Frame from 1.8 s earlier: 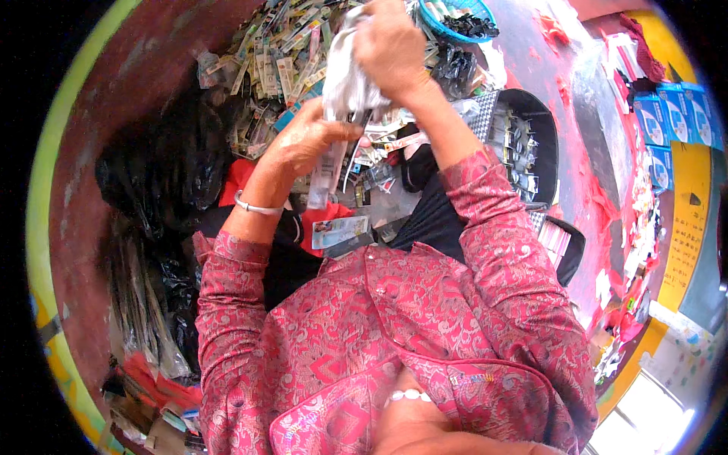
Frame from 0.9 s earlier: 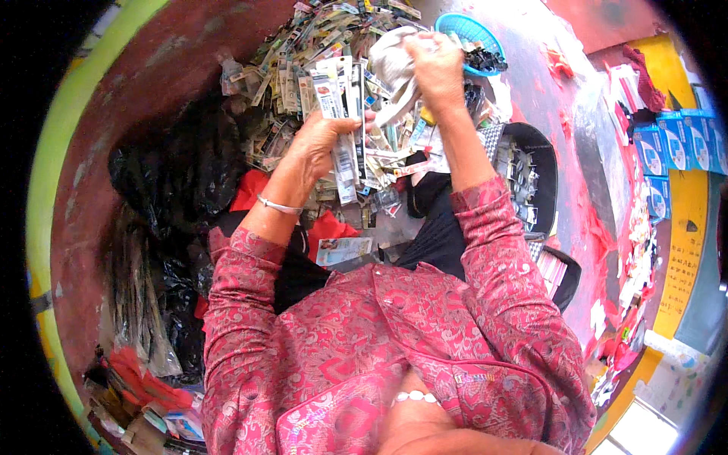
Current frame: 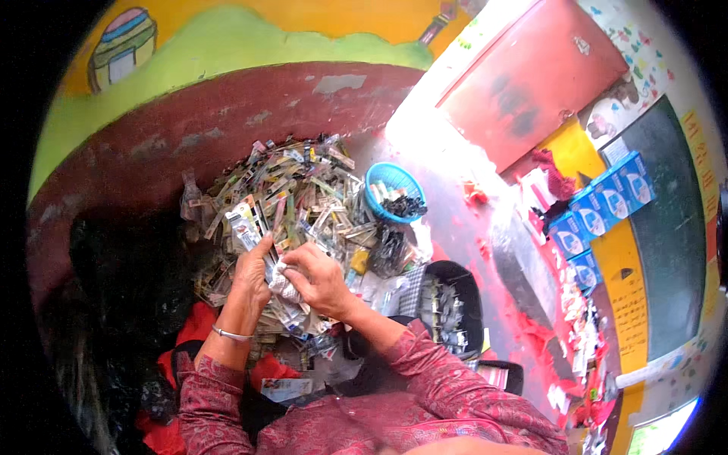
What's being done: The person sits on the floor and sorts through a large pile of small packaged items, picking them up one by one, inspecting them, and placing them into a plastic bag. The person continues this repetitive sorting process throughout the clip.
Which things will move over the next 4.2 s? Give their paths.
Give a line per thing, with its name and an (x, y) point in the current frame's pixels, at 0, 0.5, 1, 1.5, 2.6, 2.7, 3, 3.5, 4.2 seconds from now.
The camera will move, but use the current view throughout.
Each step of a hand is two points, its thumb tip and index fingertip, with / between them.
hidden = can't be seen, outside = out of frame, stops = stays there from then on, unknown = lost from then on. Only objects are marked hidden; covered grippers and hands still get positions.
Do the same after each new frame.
white cloth rag: (286, 284) (304, 317) (286, 267) (352, 270) (325, 324) (324, 326) (348, 257) (356, 218) (331, 288)
bundle of long narrow packets: (257, 241) (243, 265) (284, 272) (261, 252) (286, 254) (289, 254) (292, 265) (313, 291) (282, 269)
left hand: (266, 236)/(273, 240) (247, 238)/(264, 239) (278, 242)/(297, 241) (240, 229)/(267, 229) (305, 260)/(305, 244) (307, 263)/(306, 247) (310, 273)/(308, 249) (323, 306)/(330, 275) (298, 259)/(298, 250)
right hand: (291, 272)/(291, 260) (301, 292)/(298, 284) (290, 258)/(291, 250) (343, 239)/(333, 249) (291, 301)/(295, 305) (291, 301)/(295, 305) (345, 234)/(345, 237) (360, 206)/(363, 207) (312, 258)/(323, 269)

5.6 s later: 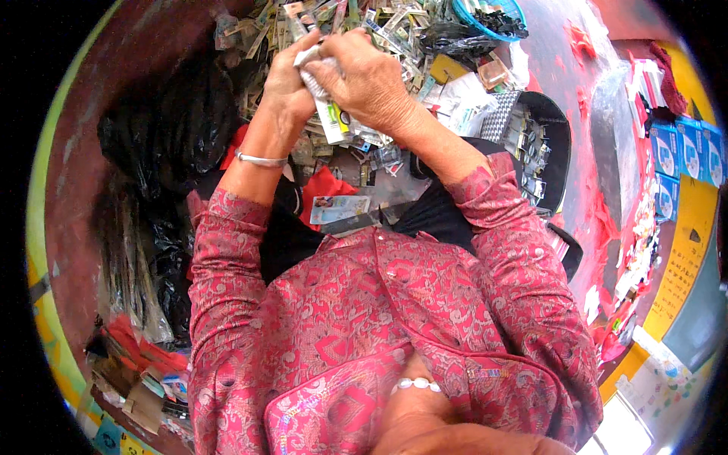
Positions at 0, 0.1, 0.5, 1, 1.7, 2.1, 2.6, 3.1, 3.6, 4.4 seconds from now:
white cloth rag: (314, 71) (309, 86) (437, 60) (336, 61) (381, 142) (395, 133) (385, 132) (400, 129) (327, 63) (365, 121)
bundle of long narrow packets: (318, 77) (302, 67) (304, 53) (310, 65) (323, 54) (319, 62) (322, 54) (320, 53) (325, 68) (304, 48)
left hand: (325, 33)/(349, 35) (299, 27)/(317, 28) (273, 11)/(290, 17) (295, 19)/(314, 23) (313, 20)/(347, 20) (319, 29)/(336, 22) (315, 25)/(338, 19) (324, 34)/(351, 12) (317, 31)/(346, 22) (301, 17)/(315, 17)
right hand: (316, 65)/(326, 57) (319, 91)/(323, 82) (420, 32)/(413, 40) (327, 63)/(343, 59) (331, 110)/(339, 120) (342, 103)/(348, 112) (344, 99)/(363, 102) (356, 82)/(373, 105) (327, 58)/(338, 48) (348, 92)/(369, 83)

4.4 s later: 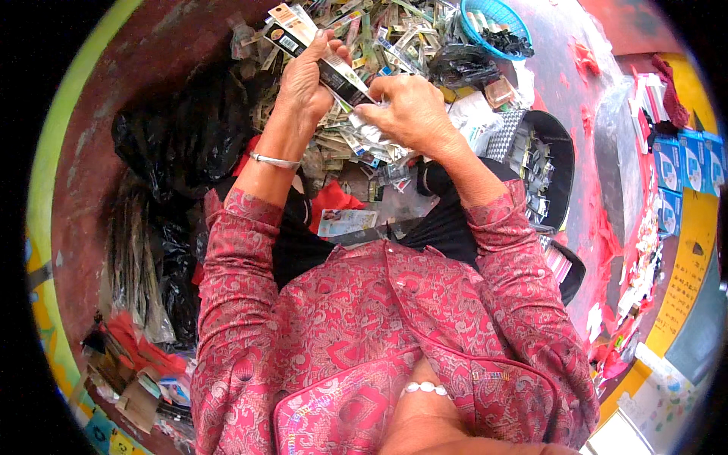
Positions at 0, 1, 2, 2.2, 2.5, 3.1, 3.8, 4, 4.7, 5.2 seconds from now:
white cloth rag: (378, 136) (492, 114) (482, 63) (419, 75) (451, 46) (385, 133) (405, 157) (402, 155) (416, 148) (419, 145)
bundle of long narrow packets: (322, 64) (322, 73) (366, 96) (372, 105) (373, 113) (306, 62) (365, 76) (369, 70) (362, 75) (358, 75)
left hand: (319, 33)/(332, 34) (337, 49)/(352, 36) (384, 94)/(407, 96) (389, 105)/(405, 110) (386, 115)/(405, 118) (292, 34)/(311, 28) (366, 52)/(389, 61) (375, 63)/(386, 63) (352, 63)/(396, 53) (355, 60)/(379, 57)
right hand: (362, 108)/(381, 101) (494, 72)/(486, 70) (495, 31)/(479, 32) (423, 47)/(425, 44) (470, 18)/(471, 20) (379, 113)/(387, 109) (364, 124)/(367, 128) (366, 120)/(385, 122) (372, 104)/(370, 113) (381, 100)/(387, 114)

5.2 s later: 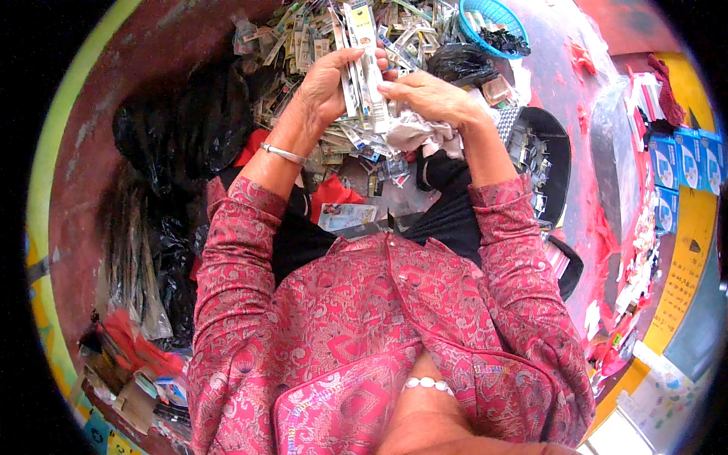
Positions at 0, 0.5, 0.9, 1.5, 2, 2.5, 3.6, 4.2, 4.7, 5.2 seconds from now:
white cloth rag: (421, 134) (355, 76) (350, 95) (433, 55) (364, 91) (379, 74) (440, 31) (479, 64) (410, 87) (394, 124)
bundle of long narrow packets: (363, 66) (363, 56) (353, 71) (363, 84) (364, 71) (379, 69) (379, 93) (356, 61) (354, 56) (354, 48)
left hand: (360, 51)/(383, 49) (353, 47)/(378, 44) (360, 47)/(376, 54) (356, 45)/(376, 54) (349, 41)/(380, 51) (387, 119)/(404, 84) (392, 105)/(403, 82) (375, 64)/(383, 39) (369, 54)/(368, 31) (355, 35)/(372, 31)
right hand: (385, 90)/(389, 105) (357, 60)/(369, 59) (349, 78)/(355, 76) (461, 22)/(429, 24) (378, 90)/(382, 63) (391, 85)/(390, 50) (441, 50)/(450, 28) (497, 41)/(484, 27) (406, 73)/(399, 64) (379, 89)/(380, 90)

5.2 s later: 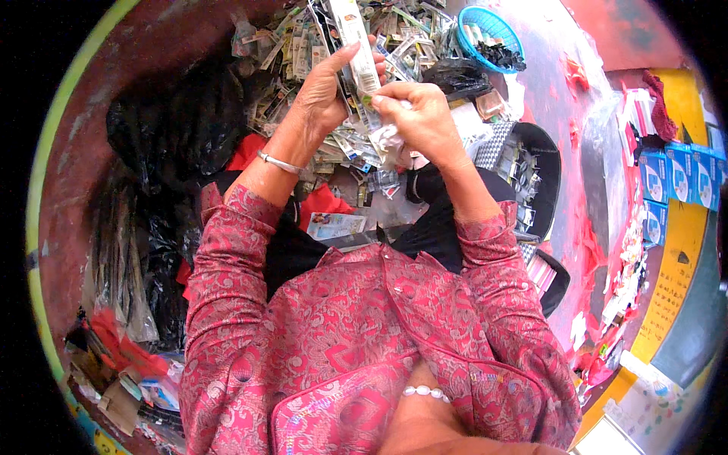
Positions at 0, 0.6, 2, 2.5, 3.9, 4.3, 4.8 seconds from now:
white cloth rag: (389, 139) (452, 111) (453, 99) (441, 76) (446, 90) (382, 125) (368, 155)
bundle of long narrow packets: (354, 59) (347, 70) (387, 93) (395, 102) (374, 96) (335, 66) (337, 63)
left hand: (356, 46)/(372, 42) (364, 65)/(369, 61) (393, 102)/(417, 90) (395, 121)/(406, 122) (379, 88)/(402, 80) (337, 54)/(350, 46) (349, 48)/(367, 42)
right hand: (376, 102)/(377, 103) (473, 64)/(463, 65) (474, 49)/(458, 56) (454, 53)/(456, 46) (471, 42)/(461, 41) (375, 104)/(379, 98) (342, 120)/(352, 140)

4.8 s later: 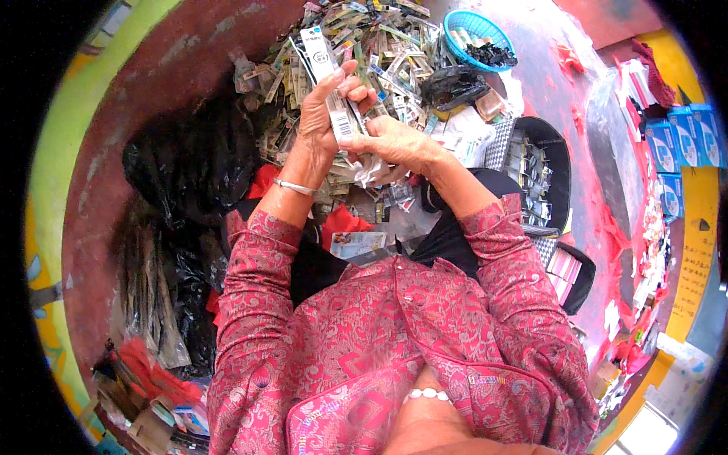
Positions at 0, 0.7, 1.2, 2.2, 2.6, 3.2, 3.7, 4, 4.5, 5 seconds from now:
white cloth rag: (373, 169) (401, 165) (396, 176) (434, 83) (387, 99) (563, 127) (546, 194) (508, 198) (501, 198) (511, 191)
bundle of long narrow packets: (331, 89) (345, 86) (349, 101) (326, 88) (295, 86) (329, 96) (364, 113) (379, 125) (442, 143) (461, 140)
left hand: (340, 74)/(356, 65) (344, 70)/(369, 61) (348, 77)/(365, 66) (321, 69)/(329, 64) (293, 66)/(304, 59) (333, 72)/(348, 71) (370, 105)/(378, 106) (386, 121)/(385, 123) (449, 150)/(446, 153) (466, 141)/(462, 154)
right hand: (344, 141)/(357, 158) (369, 124)/(370, 143) (371, 114)/(362, 151) (426, 61)/(423, 55) (373, 94)/(374, 92) (608, 101)/(598, 107) (565, 177)/(554, 177) (521, 189)/(514, 188) (512, 187)/(514, 188) (472, 134)/(454, 133)

